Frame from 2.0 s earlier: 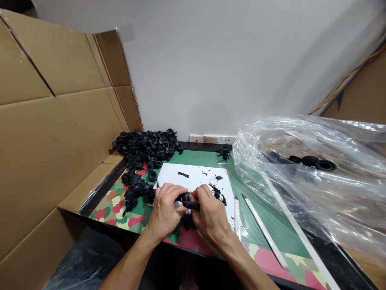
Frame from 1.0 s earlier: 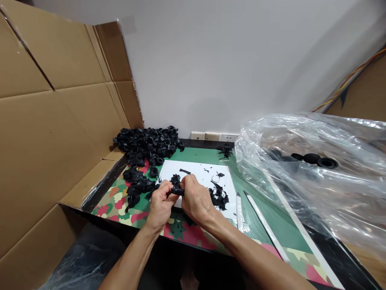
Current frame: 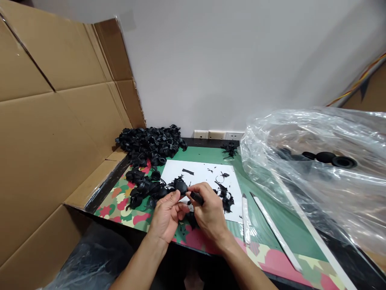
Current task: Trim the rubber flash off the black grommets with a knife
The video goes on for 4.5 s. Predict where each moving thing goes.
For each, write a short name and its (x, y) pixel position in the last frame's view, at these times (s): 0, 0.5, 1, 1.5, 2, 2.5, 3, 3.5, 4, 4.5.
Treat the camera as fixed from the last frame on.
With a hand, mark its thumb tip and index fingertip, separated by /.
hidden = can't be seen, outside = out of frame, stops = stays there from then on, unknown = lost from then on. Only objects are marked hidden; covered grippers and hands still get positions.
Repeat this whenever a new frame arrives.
black-handled trimming knife: (197, 197) (192, 202) (197, 204) (185, 194) (206, 190) (188, 194) (208, 175) (188, 190) (186, 188) (198, 176)
black ribbed rubber grommet: (180, 188) (186, 192) (184, 195) (181, 192) (177, 190) (179, 192) (167, 188) (171, 189) (171, 191) (166, 186)
left hand: (182, 190)/(182, 195) (182, 199)/(185, 188) (181, 201)/(190, 189) (178, 197)/(186, 193) (181, 196)/(175, 184) (186, 195)/(185, 189) (168, 187)/(166, 182) (174, 191)/(170, 184) (176, 192)/(173, 186) (167, 183)/(163, 181)
right hand: (193, 194)/(189, 194) (197, 192)/(193, 196) (198, 194)/(189, 194) (195, 187)/(192, 187) (197, 188)/(191, 186) (190, 193)/(188, 194) (204, 174)/(206, 180) (177, 191)/(177, 194) (180, 191)/(182, 197) (199, 180)/(199, 183)

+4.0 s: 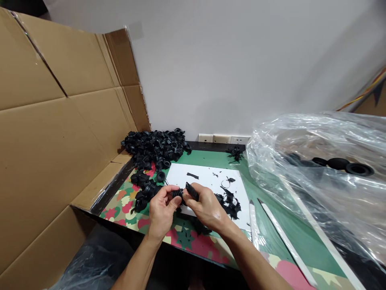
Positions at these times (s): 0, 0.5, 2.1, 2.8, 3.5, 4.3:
black-handled trimming knife: (192, 192) (204, 180) (162, 214) (195, 188) (203, 201) (231, 190)
black ribbed rubber grommet: hidden hidden hidden (169, 189) (190, 201) (182, 195)
left hand: (182, 196)/(179, 190) (173, 186)/(169, 184) (156, 158)/(150, 166) (165, 177)/(170, 189) (198, 207)/(194, 193) (189, 200)/(185, 187)
right hand: (186, 195)/(188, 201) (205, 184)/(205, 187) (176, 205)/(165, 204) (187, 188)/(179, 186) (200, 199)/(199, 203) (215, 183)/(217, 192)

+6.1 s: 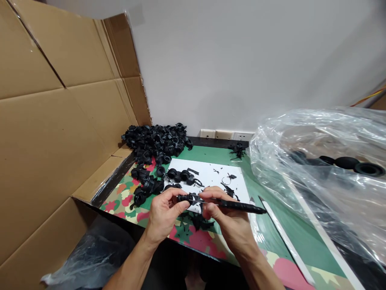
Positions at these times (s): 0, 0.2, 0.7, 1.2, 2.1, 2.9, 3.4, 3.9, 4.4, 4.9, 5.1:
black-handled trimming knife: (232, 205) (230, 203) (231, 201) (231, 198) (234, 203) (237, 209) (234, 205) (238, 207) (240, 204) (214, 201) (207, 199)
black ribbed rubber grommet: (185, 199) (187, 199) (187, 201) (183, 197) (190, 203) (192, 203) (187, 196) (190, 197) (187, 197) stops
left hand: (188, 202)/(187, 196) (188, 202)/(187, 196) (191, 204)/(191, 199) (186, 199)/(185, 195) (194, 205)/(194, 199) (195, 206)/(195, 200) (191, 200)/(189, 192) (193, 202)/(191, 192) (191, 201)/(189, 191) stops
right hand: (207, 202)/(202, 198) (205, 200)/(202, 198) (203, 199)/(200, 200) (214, 195)/(208, 198) (207, 200)/(204, 201) (210, 203)/(208, 203) (215, 207)/(208, 209) (215, 202)/(212, 200) (220, 200)/(215, 200) (192, 207)/(194, 204) (188, 206)/(189, 208)

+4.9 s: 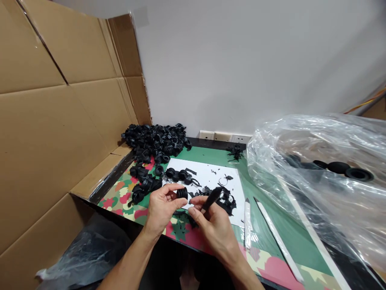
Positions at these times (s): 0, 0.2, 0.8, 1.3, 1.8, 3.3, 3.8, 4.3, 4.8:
black-handled trimming knife: (210, 200) (204, 198) (208, 197) (204, 196) (211, 194) (209, 201) (210, 193) (230, 198) (227, 206)
black ribbed rubber grommet: (182, 193) (183, 195) (185, 196) (185, 194) (183, 195) (186, 198) (186, 197) (183, 198) (184, 204)
left hand: (187, 200)/(184, 188) (187, 200)/(184, 190) (188, 197)/(185, 188) (186, 201)/(183, 185) (187, 203)/(185, 188) (185, 194)/(185, 193) (185, 197)/(184, 189) (185, 195)/(184, 195) (189, 197)/(188, 200)
right hand: (190, 205)/(191, 203) (185, 204)/(186, 206) (188, 201)/(191, 206) (191, 196)/(194, 208) (190, 196)/(190, 198) (189, 197)/(189, 208) (190, 193)/(192, 203) (212, 193)/(199, 194) (206, 201)/(202, 200)

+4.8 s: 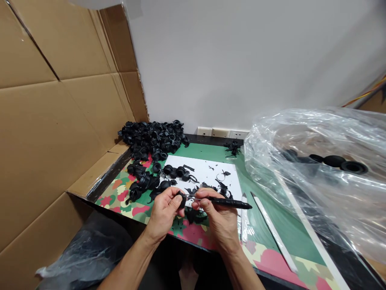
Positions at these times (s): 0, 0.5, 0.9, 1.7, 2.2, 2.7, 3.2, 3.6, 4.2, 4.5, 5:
black-handled trimming knife: (223, 202) (225, 203) (225, 200) (224, 203) (225, 204) (223, 190) (202, 189) (202, 189) (193, 191) (198, 187) (215, 174)
black ribbed rubber grommet: (181, 201) (181, 200) (180, 199) (182, 199) (182, 199) (180, 195) (184, 196) (182, 195) (182, 194) (181, 195) (189, 207)
left hand: (186, 194)/(185, 196) (187, 196)/(184, 196) (185, 194)/(184, 196) (185, 198)/(184, 196) (185, 198)/(184, 195) (185, 196)/(180, 189) (187, 197)/(183, 191) (182, 192)/(178, 191) (182, 192)/(181, 191) (181, 191)/(180, 190) (187, 201)/(187, 202)
right hand: (202, 197)/(199, 196) (199, 196)/(197, 197) (205, 200)/(200, 204) (201, 199)/(198, 197) (201, 197)/(198, 199) (209, 191)/(205, 203) (186, 192)/(186, 189) (185, 191)/(183, 187) (188, 193)/(189, 203) (187, 193)/(183, 197) (215, 182)/(216, 186)

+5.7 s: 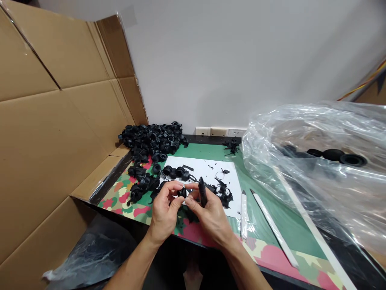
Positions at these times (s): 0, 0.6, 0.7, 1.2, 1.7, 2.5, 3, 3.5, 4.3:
left hand: (182, 194)/(180, 188) (185, 189)/(182, 192) (185, 190)/(182, 193) (178, 186)/(176, 193) (177, 186)/(176, 193) (179, 187)/(178, 189) (177, 190)/(176, 192) (180, 194)/(180, 193) (178, 200)/(175, 187)
right hand: (187, 196)/(186, 188) (185, 194)/(188, 189) (184, 194)/(187, 188) (184, 194)/(185, 189) (181, 195)/(184, 198) (188, 193)/(189, 199) (187, 192)/(187, 194) (190, 185)/(193, 191) (186, 193)/(192, 193)

